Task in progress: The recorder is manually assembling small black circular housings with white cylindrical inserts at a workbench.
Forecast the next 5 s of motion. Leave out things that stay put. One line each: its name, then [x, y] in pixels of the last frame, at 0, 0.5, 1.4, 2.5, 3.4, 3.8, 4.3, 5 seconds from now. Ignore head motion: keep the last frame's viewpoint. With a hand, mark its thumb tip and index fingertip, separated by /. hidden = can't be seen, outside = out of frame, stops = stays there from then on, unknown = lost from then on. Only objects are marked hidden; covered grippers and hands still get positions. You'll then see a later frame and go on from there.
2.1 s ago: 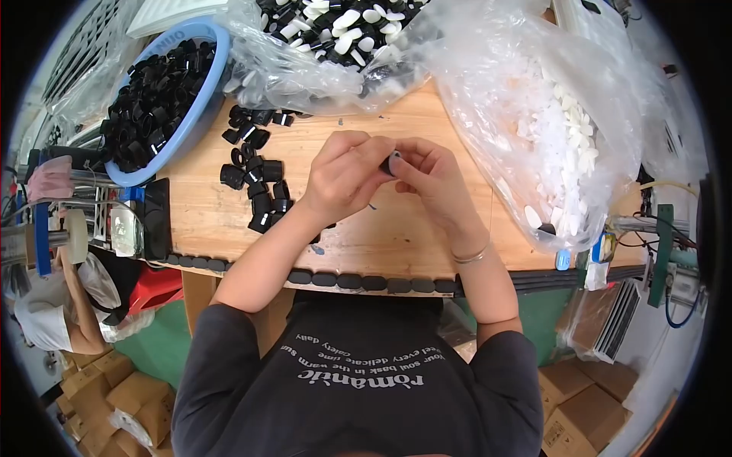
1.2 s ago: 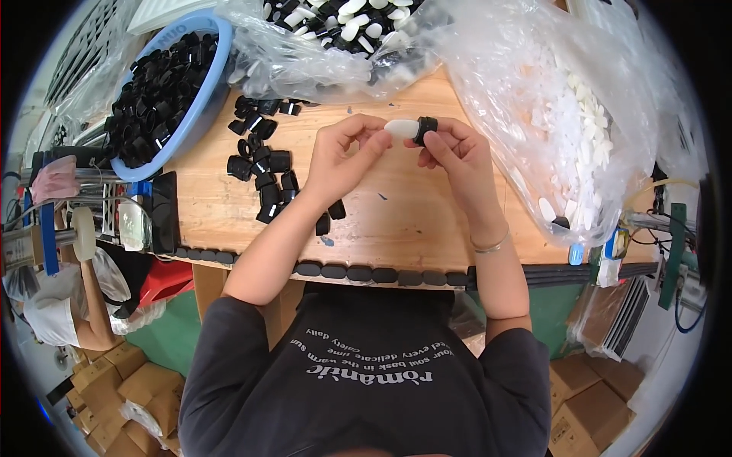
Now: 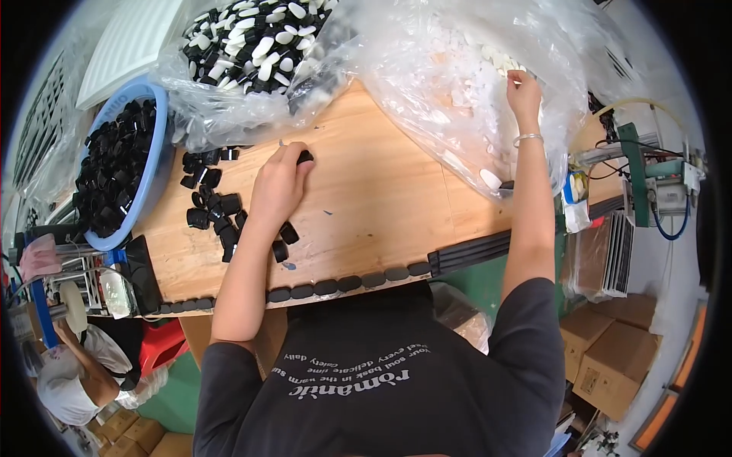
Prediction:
black oval housing: [304, 157] [311, 156] [322, 168] [329, 154] [330, 147] [330, 147] [332, 158] [322, 157]
white oblong insert: hidden hidden [335, 165] [347, 152] [339, 143] [338, 144] [338, 155] [327, 155]
left hand: [307, 166]/[303, 153] [316, 164]/[316, 142] [329, 179]/[325, 140] [320, 163]/[318, 161] [314, 156]/[314, 158] [320, 160]/[319, 158] [320, 171]/[320, 162] [312, 164]/[314, 152]
right hand: [511, 79]/[510, 73] [511, 84]/[506, 78] [338, 168]/[336, 160] [333, 163]/[323, 153] [336, 155]/[349, 124] [338, 155]/[352, 122] [339, 169]/[345, 134] [335, 168]/[335, 152]

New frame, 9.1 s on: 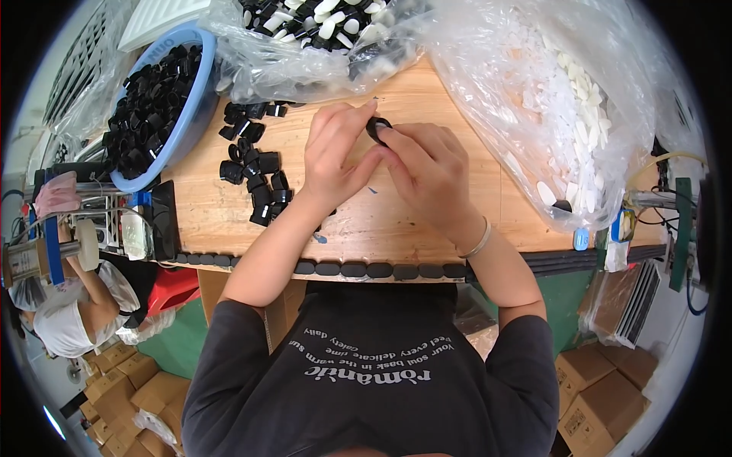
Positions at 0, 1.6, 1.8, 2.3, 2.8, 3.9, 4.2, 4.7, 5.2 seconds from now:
black oval housing: [379, 130] [370, 126] [373, 125] [375, 131] [371, 133] [374, 140] [370, 139] [362, 133] [375, 138]
small translucent plastic piece: hidden hidden hidden [400, 123] [381, 136] [381, 140] [373, 139] [363, 135] [377, 140]
left hand: [377, 146]/[376, 105] [376, 146]/[370, 109] [377, 145]/[372, 108] [382, 143]/[368, 110] [379, 148]/[363, 114] [376, 153]/[365, 120] [371, 150]/[361, 118] [360, 145]/[350, 111] [375, 151]/[372, 113]
right hand: [386, 150]/[385, 132] [543, 90]/[538, 83] [545, 89]/[540, 79] [397, 123]/[404, 106] [382, 139]/[396, 139] [381, 146]/[395, 148] [377, 151]/[386, 151] [371, 153]/[372, 142] [379, 150]/[373, 134]

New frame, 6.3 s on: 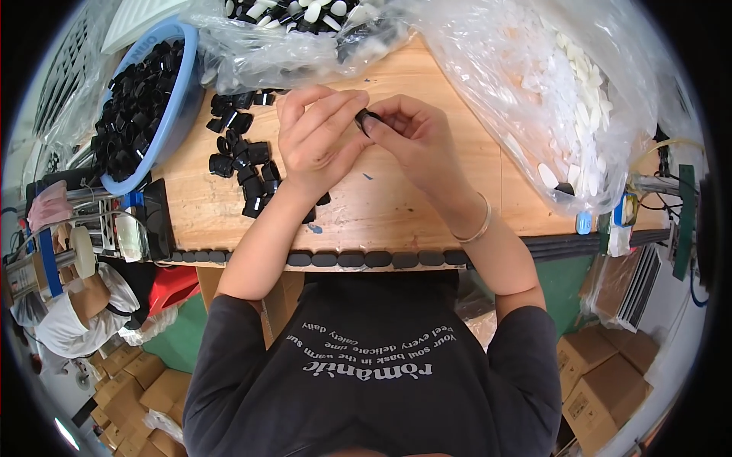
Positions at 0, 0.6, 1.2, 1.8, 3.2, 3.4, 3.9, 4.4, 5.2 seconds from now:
black oval housing: [367, 122] [345, 106] [359, 105] [370, 117] [402, 92] [398, 100] hidden hidden hidden
white oblong insert: hidden [344, 105] [359, 105] hidden [377, 92] [368, 99] hidden hidden hidden
black oval housing: hidden hidden hidden hidden hidden hidden [302, 176] [307, 172] [352, 115]
left hand: [369, 138]/[365, 99] [355, 123]/[346, 87] [368, 122]/[354, 83] [364, 131]/[364, 98] [360, 103]/[360, 102] [346, 97]/[349, 102] [250, 71]/[270, 64] [310, 179]/[306, 156] [350, 108]/[368, 108]
right hand: [365, 122]/[363, 118] [466, 73]/[460, 67] [494, 67]/[493, 67] [378, 122]/[392, 130] [404, 93]/[393, 83] [397, 100]/[388, 92] outside [604, 80]/[599, 74] [577, 120]/[584, 118]

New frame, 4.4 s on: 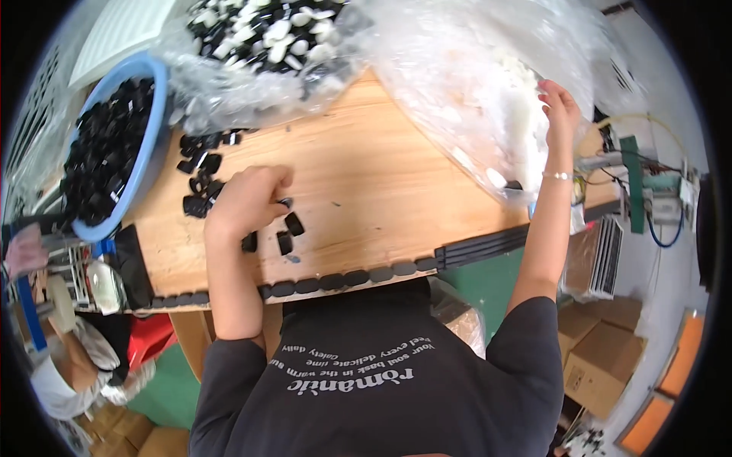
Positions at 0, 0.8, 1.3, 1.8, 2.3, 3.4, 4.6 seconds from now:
black oval housing: [284, 203] [321, 148] [325, 146] [332, 155] [330, 151] [341, 137] [350, 138]
white oblong insert: hidden hidden hidden [349, 152] [347, 151] [365, 137] [362, 137]
left hand: [283, 211]/[278, 189] [316, 141]/[330, 140] [331, 156]/[335, 134] [339, 166]/[336, 148] [332, 164]/[336, 143] [334, 147]/[333, 135] [340, 148]/[337, 147]
right hand: [540, 83]/[535, 78] [519, 123]/[525, 120] [474, 101]/[471, 92] [352, 155]/[350, 148] [352, 155]/[342, 145] [353, 142]/[342, 134] [350, 148]/[350, 127]

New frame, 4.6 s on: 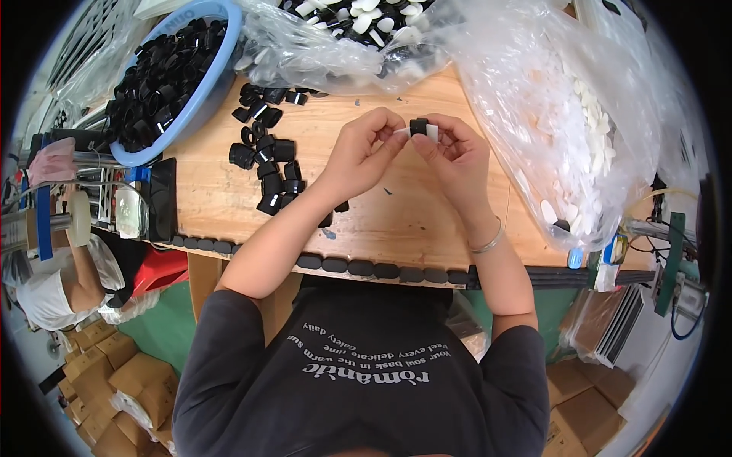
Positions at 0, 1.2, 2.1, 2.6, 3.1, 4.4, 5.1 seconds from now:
black oval housing: [419, 129] [417, 132] [406, 149] [414, 140] [384, 120] [415, 154] [418, 153]
white oblong insert: [429, 131] [421, 134] [406, 149] [414, 140] [384, 120] [417, 154] hidden
left hand: [404, 136]/[401, 134] [397, 143]/[407, 123] [391, 151]/[398, 138] [398, 148]/[406, 123] [385, 135]/[385, 101] [410, 164]/[414, 131] [410, 166]/[415, 132]
right hand: [415, 139]/[420, 118] [409, 145]/[429, 124] [407, 157]/[410, 137] [411, 150]/[419, 130] [510, 125]/[520, 117] [434, 161]/[444, 159] [416, 160]/[412, 142]

